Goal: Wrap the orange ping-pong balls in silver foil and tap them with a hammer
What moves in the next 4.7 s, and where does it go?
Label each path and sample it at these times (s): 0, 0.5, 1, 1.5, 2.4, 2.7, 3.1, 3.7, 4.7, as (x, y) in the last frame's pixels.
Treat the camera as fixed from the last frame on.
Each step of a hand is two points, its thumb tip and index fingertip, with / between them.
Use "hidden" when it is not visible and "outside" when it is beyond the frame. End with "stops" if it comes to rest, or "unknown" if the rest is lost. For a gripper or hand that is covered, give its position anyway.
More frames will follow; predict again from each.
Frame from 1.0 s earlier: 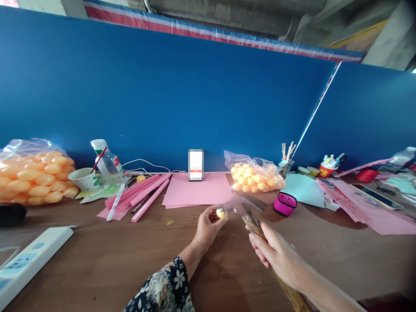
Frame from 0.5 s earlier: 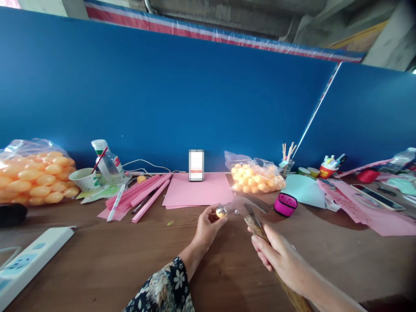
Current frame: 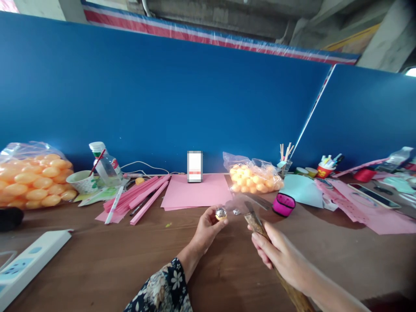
wooden-handled claw hammer: (261, 232) (257, 237) (258, 234) (257, 235) (259, 232) (260, 231) (259, 231) (258, 233) (280, 234)
left hand: (227, 220)/(225, 206) (228, 223)/(223, 208) (228, 220)/(224, 207) (225, 217)/(223, 210) (219, 211)/(222, 209) (221, 213)/(223, 210) (220, 212)/(223, 210) (218, 211)/(225, 212) (213, 209)/(219, 207)
right hand: (254, 232)/(252, 238) (251, 238)/(252, 246) (251, 236)/(254, 246) (252, 234)/(254, 243) (253, 231)/(252, 239) (254, 230)/(252, 236) (252, 229)/(250, 236) (252, 230)/(248, 234) (279, 237)/(274, 228)

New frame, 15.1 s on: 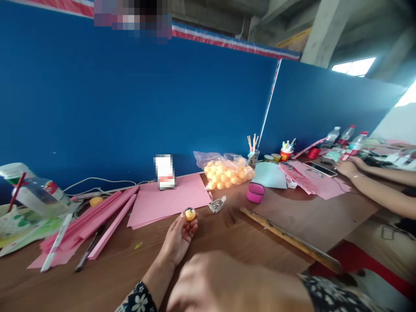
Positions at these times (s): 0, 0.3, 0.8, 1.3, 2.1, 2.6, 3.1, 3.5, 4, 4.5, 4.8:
wooden-handled claw hammer: (276, 231) (276, 231) (260, 228) (228, 230) (213, 227) (215, 224) (212, 226) (215, 224) stops
orange ping-pong ball with silver covering: (190, 214) (190, 214) (190, 215) (184, 211) (177, 209) (180, 209) stops
left hand: (186, 214)/(191, 210) (187, 214)/(193, 211) (186, 214)/(191, 212) (180, 212)/(183, 209) (173, 209)/(175, 205) (177, 210)/(177, 203) (180, 211)/(178, 203) (180, 211)/(178, 203) (181, 211)/(181, 207) stops
right hand: (198, 292)/(184, 289) (253, 216)/(249, 209) (251, 220)/(249, 218) (220, 211)/(217, 214) (213, 214)/(205, 221) stops

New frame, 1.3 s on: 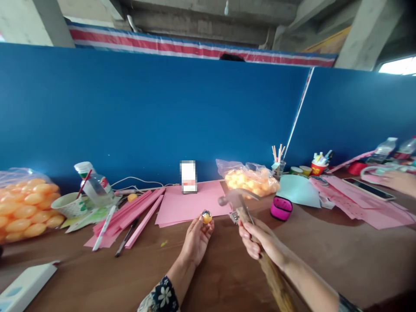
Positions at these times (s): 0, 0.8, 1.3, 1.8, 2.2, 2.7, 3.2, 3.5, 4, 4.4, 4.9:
wooden-handled claw hammer: (257, 243) (239, 237) (241, 234) (237, 236) (241, 234) stops
left hand: (204, 217)/(206, 215) (197, 213)/(199, 209) (201, 214)/(200, 208) (204, 216)/(201, 207) (204, 216)/(201, 207) (205, 216)/(204, 212) stops
right hand: (245, 221)/(242, 225) (236, 224)/(228, 229) (236, 223)/(229, 228) (234, 225)/(227, 231) (236, 223)/(228, 228) stops

